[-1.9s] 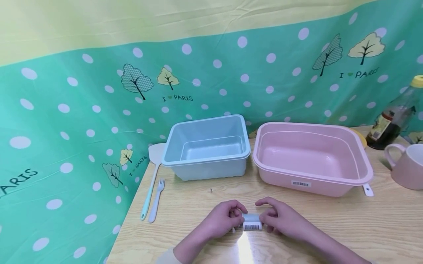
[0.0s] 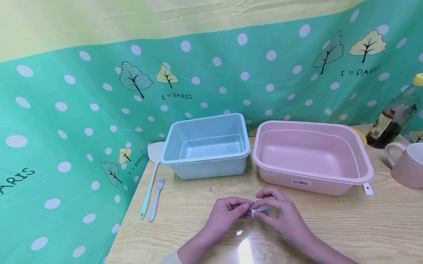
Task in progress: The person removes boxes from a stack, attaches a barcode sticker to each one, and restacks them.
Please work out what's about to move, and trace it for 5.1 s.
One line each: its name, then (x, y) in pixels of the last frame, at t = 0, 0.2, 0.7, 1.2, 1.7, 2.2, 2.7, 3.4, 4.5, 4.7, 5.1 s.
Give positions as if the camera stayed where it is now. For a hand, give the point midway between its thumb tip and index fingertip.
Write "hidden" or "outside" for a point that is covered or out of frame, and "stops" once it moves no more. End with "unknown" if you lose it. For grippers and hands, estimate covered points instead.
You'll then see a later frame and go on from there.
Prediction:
white barcode sticker: (260, 213) (261, 213) (258, 214) (252, 214) (250, 211) (251, 210) (252, 208) (252, 204) (254, 204) stops
pale blue sticker backing paper: (258, 209) (258, 209) (257, 209) (256, 206) (251, 202) (247, 201) (243, 199) (238, 195) (239, 220) stops
left hand: (251, 207) (252, 208) (251, 208) (247, 209) (242, 204) (236, 200) (233, 197) (227, 196) (229, 199) (234, 199) (248, 212)

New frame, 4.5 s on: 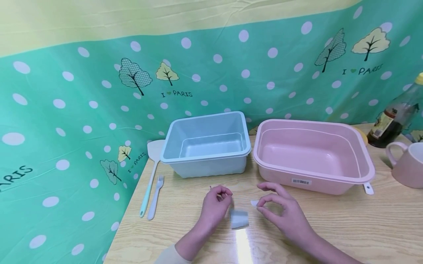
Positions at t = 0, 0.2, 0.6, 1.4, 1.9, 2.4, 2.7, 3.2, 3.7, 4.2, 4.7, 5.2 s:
white barcode sticker: (254, 203) (254, 204) (253, 206) (255, 209) (252, 199) (252, 198) (251, 197) (248, 195) (237, 185) (224, 179) (217, 175) (212, 173)
left hand: (229, 198) (234, 198) (248, 211) (250, 212) (242, 200) (242, 200) (241, 199) (239, 197) (229, 190) (218, 184) (211, 183) (207, 180)
right hand: (257, 211) (256, 212) (255, 213) (255, 206) (260, 201) (259, 205) (259, 204) (254, 201) (243, 192) (230, 187) (222, 185) (217, 182)

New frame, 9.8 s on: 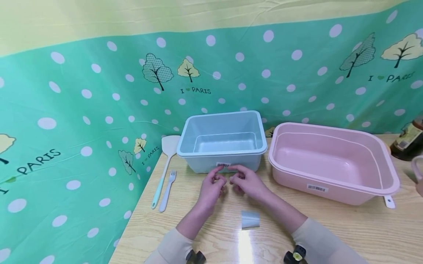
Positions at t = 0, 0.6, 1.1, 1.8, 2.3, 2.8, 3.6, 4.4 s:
white barcode sticker: (223, 166) (224, 166) (224, 168) (222, 190) (222, 190) (221, 190) (221, 189) (227, 175)
left hand: (222, 174) (218, 172) (218, 173) (219, 178) (215, 186) (215, 188) (215, 188) (219, 176)
right hand: (227, 174) (230, 172) (232, 173) (234, 178) (227, 198) (225, 203) (226, 203) (231, 179)

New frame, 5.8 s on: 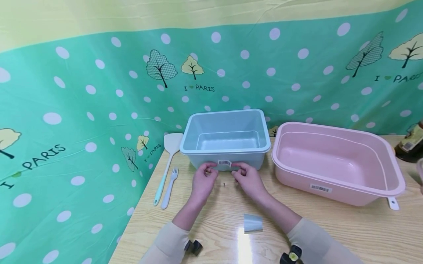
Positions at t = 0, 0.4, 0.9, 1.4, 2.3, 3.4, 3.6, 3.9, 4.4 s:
left hand: (215, 169) (221, 170) (223, 170) (223, 169) (226, 170) (222, 170) stops

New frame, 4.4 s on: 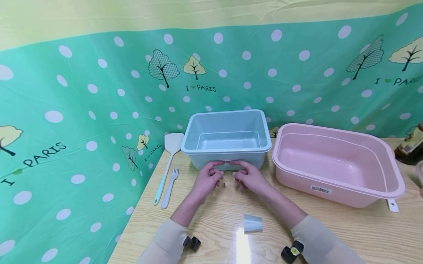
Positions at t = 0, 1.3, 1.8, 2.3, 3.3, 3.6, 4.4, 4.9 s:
pink plastic tub: (334, 164) (334, 164) (334, 164) (334, 164) (334, 164) (335, 165) (339, 165) (353, 165)
left hand: (221, 169) (232, 173) (241, 175) (257, 170) (276, 161) (279, 160) (287, 161) (293, 161)
right hand: (230, 170) (253, 184) (274, 181) (306, 175) (389, 166) (404, 166) (409, 166) unknown

